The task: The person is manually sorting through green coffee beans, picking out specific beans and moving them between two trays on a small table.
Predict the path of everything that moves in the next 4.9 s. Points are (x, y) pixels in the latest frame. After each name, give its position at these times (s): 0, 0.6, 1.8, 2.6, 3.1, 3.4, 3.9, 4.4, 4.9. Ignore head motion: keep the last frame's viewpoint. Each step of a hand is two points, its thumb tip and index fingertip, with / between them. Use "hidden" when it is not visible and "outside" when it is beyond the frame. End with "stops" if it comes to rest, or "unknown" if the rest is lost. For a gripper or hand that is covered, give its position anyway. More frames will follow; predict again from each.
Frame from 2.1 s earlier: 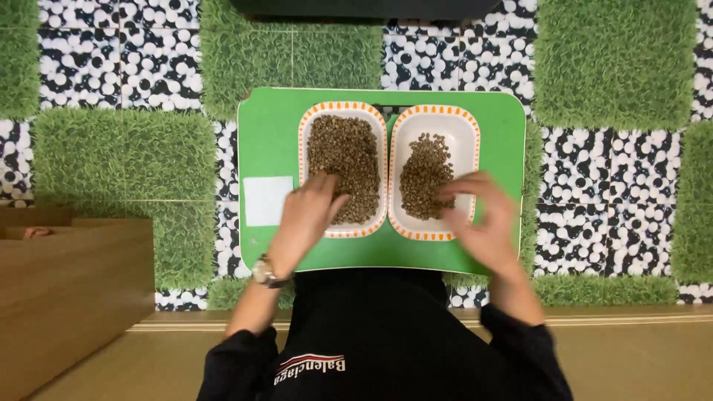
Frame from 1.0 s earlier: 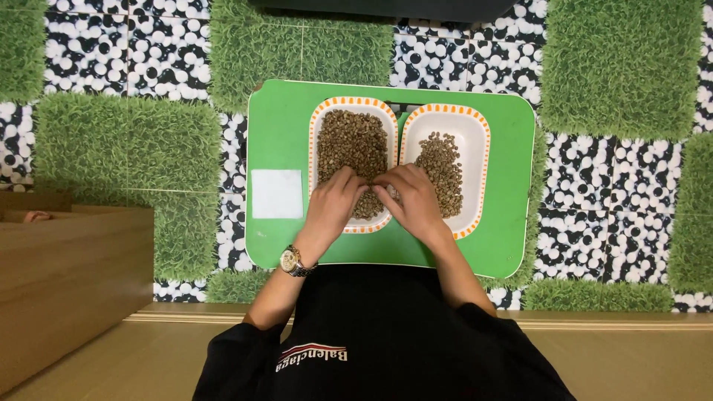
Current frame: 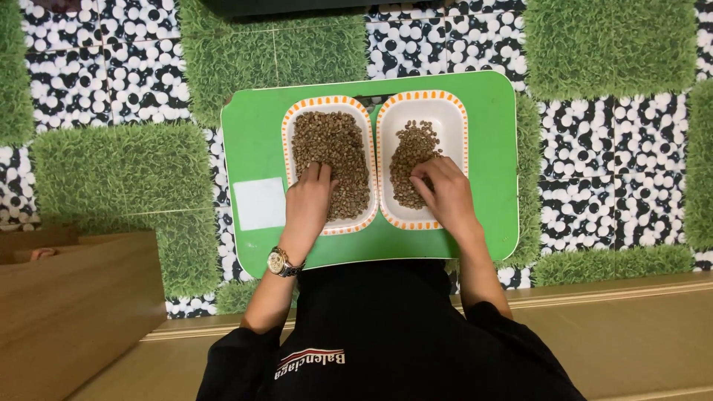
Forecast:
left hand: (336, 183)/(326, 174) (334, 179)/(331, 180) (389, 189)/(388, 185) (404, 184)/(401, 173) (334, 186)/(323, 178) (326, 183)/(323, 183) (322, 182)/(323, 181) (327, 180)/(327, 180) (399, 187)/(394, 183)
right hand: (412, 177)/(414, 175) (401, 175)/(402, 172) (391, 190)/(391, 187) (433, 175)/(430, 172) (365, 182)/(368, 169) (342, 180)/(343, 171) (337, 175)/(340, 173) (355, 172)/(359, 169) (427, 176)/(432, 174)

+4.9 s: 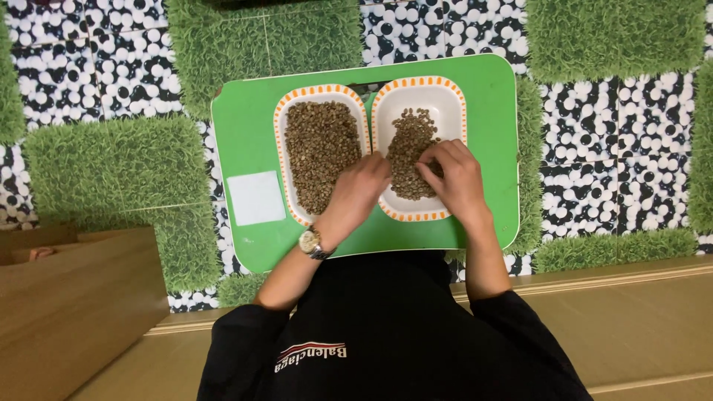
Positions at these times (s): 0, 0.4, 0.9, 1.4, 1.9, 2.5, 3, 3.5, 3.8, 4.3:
left hand: (390, 176)/(385, 172) (406, 176)/(395, 167) (315, 173)/(299, 164) (305, 168)/(303, 170) (302, 171)/(304, 168) (323, 165)/(321, 163) (398, 165)/(396, 162) (417, 173)/(405, 163) (375, 173)/(361, 164) (325, 179)/(316, 173)
right hand: (419, 164)/(423, 161) (421, 163)/(424, 160) (335, 167)/(338, 150) (322, 162)/(327, 159) (322, 162)/(323, 160) (366, 155)/(362, 149) (402, 164)/(404, 163) (424, 163)/(426, 159) (416, 159)/(418, 152) (336, 176)/(335, 161)

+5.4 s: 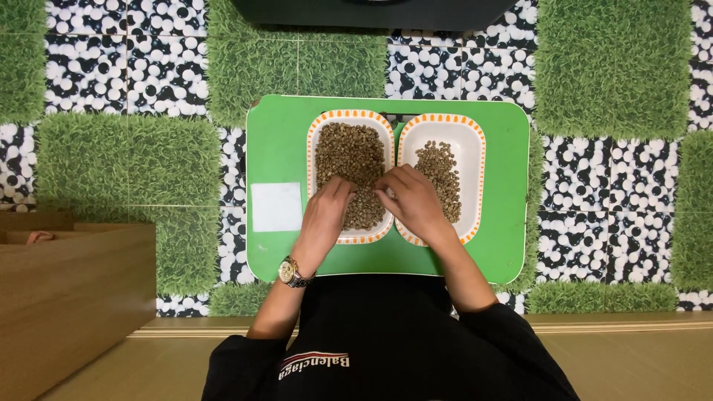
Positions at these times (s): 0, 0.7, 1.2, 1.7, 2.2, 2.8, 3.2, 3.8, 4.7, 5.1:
left hand: (354, 192)/(355, 191) (414, 198)/(426, 192) (413, 193)/(418, 186) (356, 191)/(342, 185) (347, 188)/(349, 183) (354, 192)/(357, 190) (360, 189)/(363, 189) (408, 196)/(414, 193) (354, 200)/(344, 194) (348, 196)/(346, 195)
right hand: (378, 188)/(380, 186) (436, 196)/(439, 193) (434, 194)/(438, 191) (406, 194)/(410, 187) (365, 187)/(369, 177) (368, 184)/(371, 183) (372, 179)/(373, 178) (435, 180)/(437, 178) (372, 195)/(374, 182) (364, 188)/(367, 185)

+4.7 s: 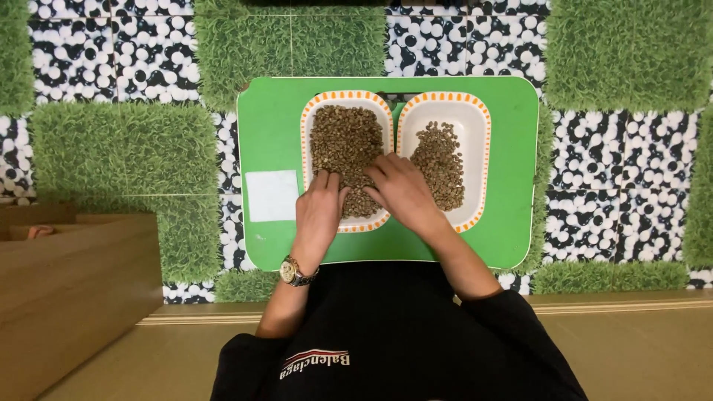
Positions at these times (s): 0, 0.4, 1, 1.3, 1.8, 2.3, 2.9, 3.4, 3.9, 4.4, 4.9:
left hand: (348, 189)/(338, 183) (342, 186)/(340, 184) (345, 181)/(351, 179) (367, 184)/(375, 181) (428, 181)/(429, 178) (448, 192)/(435, 185) (354, 188)/(343, 183) (349, 186)/(345, 186) (349, 185)/(347, 184) (357, 183)/(362, 178) (411, 185)/(427, 180)
right hand: (367, 184)/(369, 171) (358, 177)/(361, 174) (374, 174)/(375, 174) (411, 172)/(411, 170) (435, 180)/(439, 173) (457, 172)/(458, 169) (367, 180)/(368, 166) (359, 177)/(362, 172) (363, 177)/(366, 173) (380, 174)/(379, 171) (449, 173)/(449, 163)

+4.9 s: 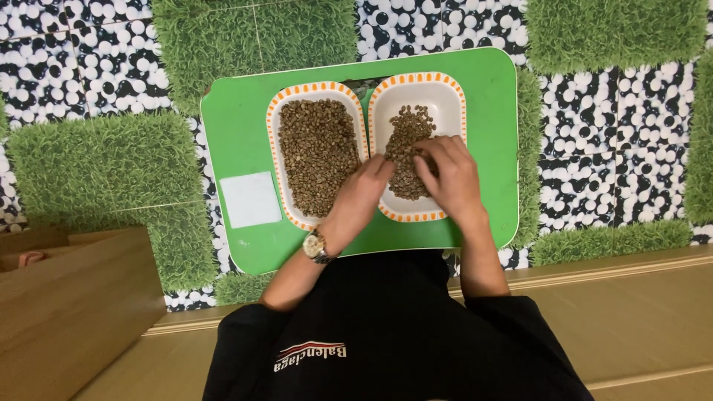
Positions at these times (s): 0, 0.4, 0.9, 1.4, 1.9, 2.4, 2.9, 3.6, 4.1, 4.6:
left hand: (380, 172)/(395, 166) (400, 177)/(390, 171) (325, 184)/(314, 182) (316, 184)/(318, 181) (318, 182)/(318, 181) (336, 177)/(333, 184) (402, 175)/(396, 176) (217, 170)/(200, 163) (217, 165)/(204, 160) (218, 168)/(205, 161)
right hand: (417, 156)/(416, 145) (410, 155)/(409, 146) (330, 177)/(330, 166) (326, 174)/(329, 170) (330, 172)/(329, 169) (359, 166)/(355, 164) (418, 161)/(418, 159) (476, 124)/(501, 97) stops

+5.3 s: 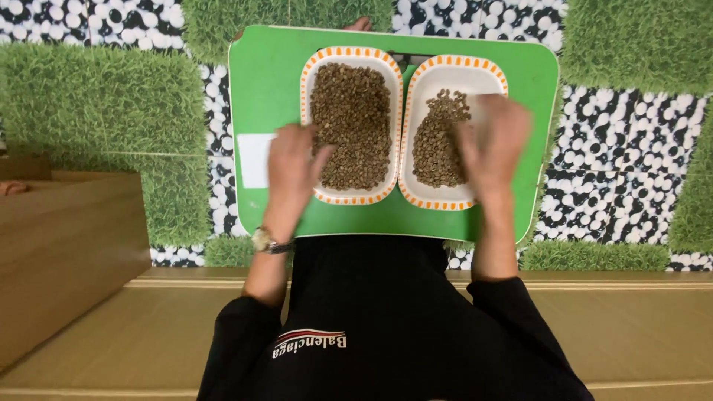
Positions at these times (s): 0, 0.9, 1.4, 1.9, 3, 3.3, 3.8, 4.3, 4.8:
left hand: (330, 143)/(318, 126) (338, 141)/(337, 137) (339, 140)/(337, 140) (343, 145)/(342, 148) (401, 157)/(400, 159) (384, 157)/(380, 162) (354, 156)/(341, 147) (346, 152)/(345, 152) (348, 155)/(347, 153)
right hand: (459, 123)/(476, 101) (349, 153)/(350, 139) (350, 147)/(353, 143) (357, 147)/(356, 145) (405, 155)/(409, 149) (383, 158)/(385, 153) (431, 148)/(433, 145) (360, 156)/(364, 145) (358, 149)/(361, 149)

